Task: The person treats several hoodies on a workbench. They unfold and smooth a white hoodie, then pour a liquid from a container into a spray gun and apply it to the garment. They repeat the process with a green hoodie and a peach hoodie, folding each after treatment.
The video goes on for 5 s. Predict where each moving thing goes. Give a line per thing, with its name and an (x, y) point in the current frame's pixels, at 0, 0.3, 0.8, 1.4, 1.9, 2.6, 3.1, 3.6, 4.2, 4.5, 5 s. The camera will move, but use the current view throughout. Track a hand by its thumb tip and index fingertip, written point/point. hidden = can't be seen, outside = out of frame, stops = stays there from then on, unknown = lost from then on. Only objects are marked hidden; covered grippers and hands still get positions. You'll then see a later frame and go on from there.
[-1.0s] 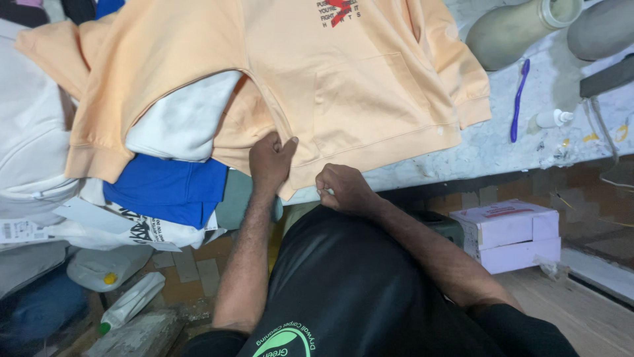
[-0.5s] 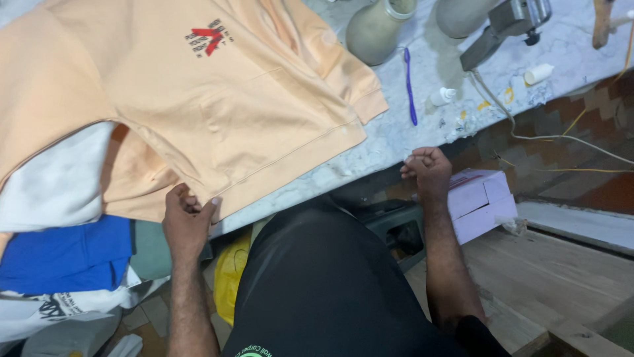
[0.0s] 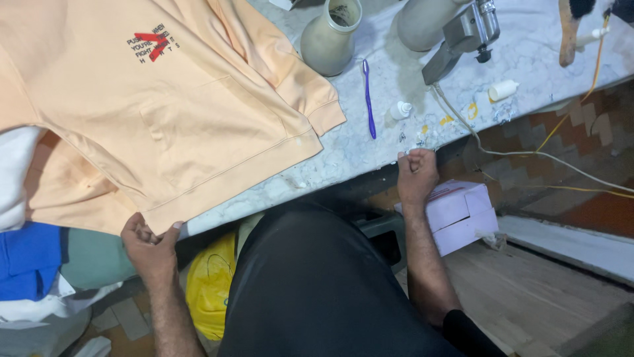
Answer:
small white squeeze bottle: (399, 111) (397, 108) (187, 201) (186, 221) (188, 217) (251, 198) (321, 156) (327, 155) (318, 153) (328, 152) (412, 98)
left hand: (175, 225)/(141, 214) (162, 224)/(154, 218) (172, 218)/(179, 227) (186, 226)/(190, 235) (183, 226)/(188, 236) (180, 227)/(183, 240) (167, 230)/(172, 243) (161, 231)/(167, 242) stops
right hand: (396, 153)/(412, 148) (385, 108)/(395, 98) (194, 208)/(189, 192) (193, 226)/(189, 212) (191, 222)/(187, 210) (254, 201)/(260, 191) (319, 158)/(326, 146) (322, 158)/(328, 147) (316, 157)/(322, 146) (322, 155)/(328, 145) (402, 97)/(420, 89)

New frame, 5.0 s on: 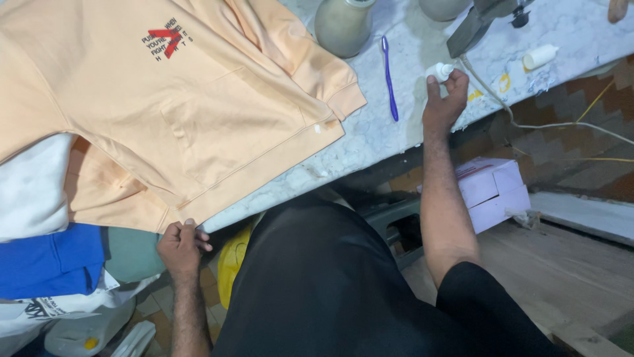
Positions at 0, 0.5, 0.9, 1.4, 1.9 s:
purple toothbrush: (388, 78) (387, 78) (313, 133) (174, 223) (196, 203)
left hand: (189, 221)/(195, 232) (190, 217)/(197, 225) (209, 215)/(214, 207) (192, 233)/(209, 234) (207, 222)/(220, 234)
right hand: (427, 72)/(447, 62) (393, 108)/(406, 99) (336, 163)/(331, 166) (210, 209)/(193, 181) (216, 208)/(192, 167)

